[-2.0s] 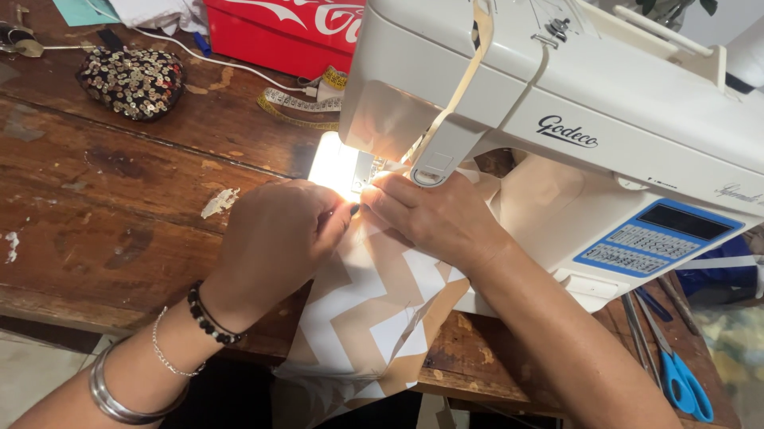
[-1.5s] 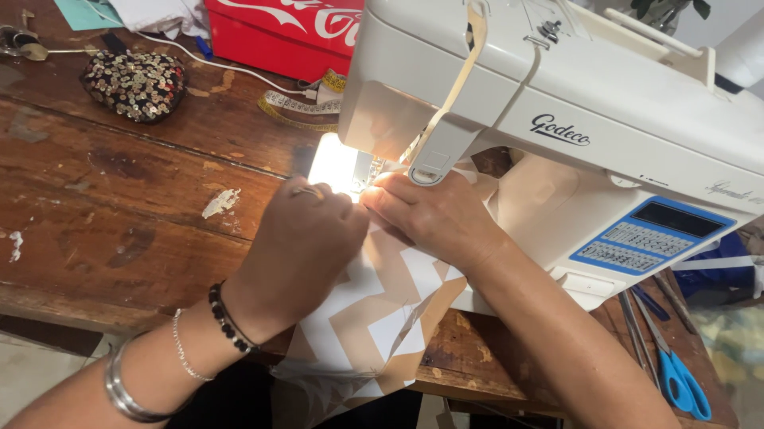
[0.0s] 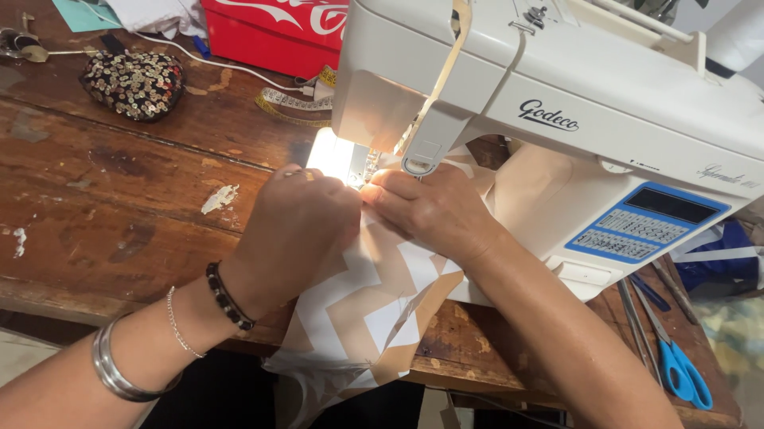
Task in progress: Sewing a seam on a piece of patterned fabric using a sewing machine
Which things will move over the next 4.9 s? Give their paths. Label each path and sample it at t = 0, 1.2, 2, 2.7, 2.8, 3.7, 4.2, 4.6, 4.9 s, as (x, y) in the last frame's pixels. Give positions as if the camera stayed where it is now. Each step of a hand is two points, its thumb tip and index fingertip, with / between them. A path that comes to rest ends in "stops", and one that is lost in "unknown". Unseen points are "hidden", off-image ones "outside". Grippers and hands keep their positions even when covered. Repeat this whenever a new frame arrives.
beige and white chevron fabric: (368, 292) (370, 280) (359, 272) (364, 276) (368, 277) (366, 260) (371, 276) (373, 275) (366, 280)
narrow beige ribbon: (434, 93) (433, 96) (442, 97) (448, 96) (449, 97) (461, 108) (452, 105) (431, 92) (429, 93)
left hand: (319, 213)/(328, 240) (320, 212)/(335, 228) (335, 202)/(316, 214) (330, 213)/(333, 237) (338, 213)/(337, 240) (354, 224)/(301, 217) (351, 200)/(331, 209) (358, 207)/(339, 212) (351, 204)/(337, 202)
right hand: (367, 198)/(372, 196) (413, 197)/(396, 212) (400, 195)/(362, 189) (379, 193)/(375, 194) (402, 199)/(394, 206) (413, 185)/(378, 185) (391, 194)/(392, 214) (374, 184)/(372, 187) (372, 189)/(398, 201)

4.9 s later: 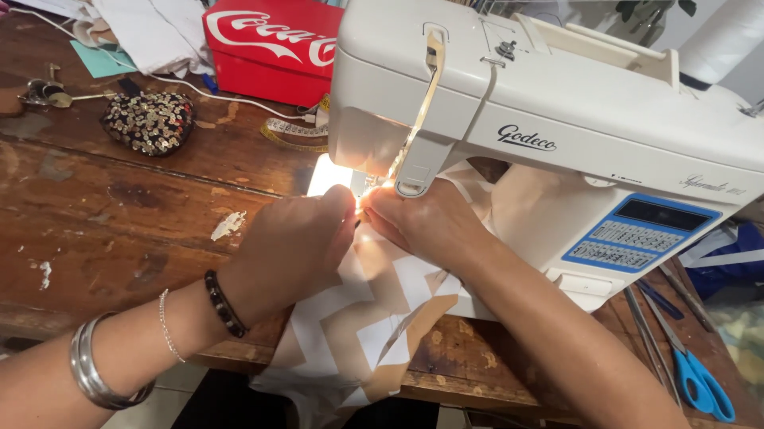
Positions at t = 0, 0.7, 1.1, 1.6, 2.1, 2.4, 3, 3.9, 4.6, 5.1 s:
narrow beige ribbon: (419, 117) (425, 118) (427, 121) (420, 115) (411, 121) (410, 122) (421, 118) (432, 119) (434, 121) (415, 120)
left hand: (350, 225)/(337, 224) (329, 245)/(328, 262) (317, 254)/(326, 276) (341, 227)/(328, 228) (334, 241)/(337, 241) (312, 248)/(330, 248) (312, 243)/(333, 257) (320, 229)/(321, 239) (315, 242)/(329, 266) (320, 238)/(332, 272)
right hand: (370, 209)/(395, 220) (391, 203)/(362, 199) (369, 211)/(364, 200) (368, 211)/(372, 206) (394, 204)/(371, 210) (425, 221)/(422, 237) (418, 217)/(396, 238) (393, 211)/(367, 195) (372, 214)/(369, 216) (386, 222)/(362, 215)

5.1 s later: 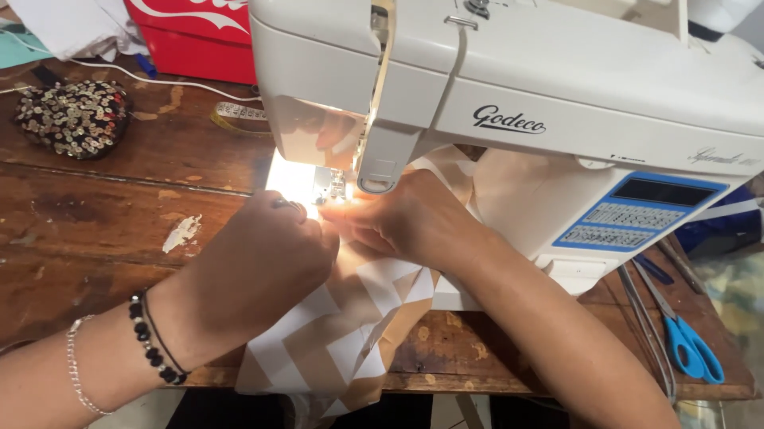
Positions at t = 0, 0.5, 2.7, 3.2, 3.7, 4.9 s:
beige and white chevron fabric: (352, 304) (354, 297) (317, 228) (334, 255) (332, 258) (339, 267)
narrow beige ribbon: (375, 98) (410, 116) hidden (498, 143) (475, 142) (477, 150)
left hand: (279, 243)/(295, 281) (307, 258)/(283, 277) (278, 305)/(287, 245) (284, 320)/(296, 235) (275, 318)/(298, 229) (288, 314)/(298, 219)
right hand: (353, 218)/(323, 215) (413, 236)/(317, 254) unknown

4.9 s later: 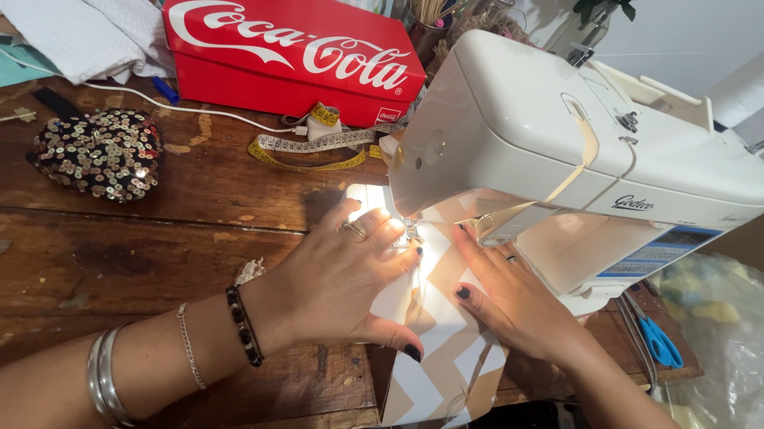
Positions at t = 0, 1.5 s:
beige and white chevron fabric: (444, 304) (463, 293)
narrow beige ribbon: (552, 197) (590, 198)
left hand: (419, 354)/(404, 262) (410, 138)/(410, 127)
right hand: (459, 289)/(459, 228) (456, 219)/(458, 185)

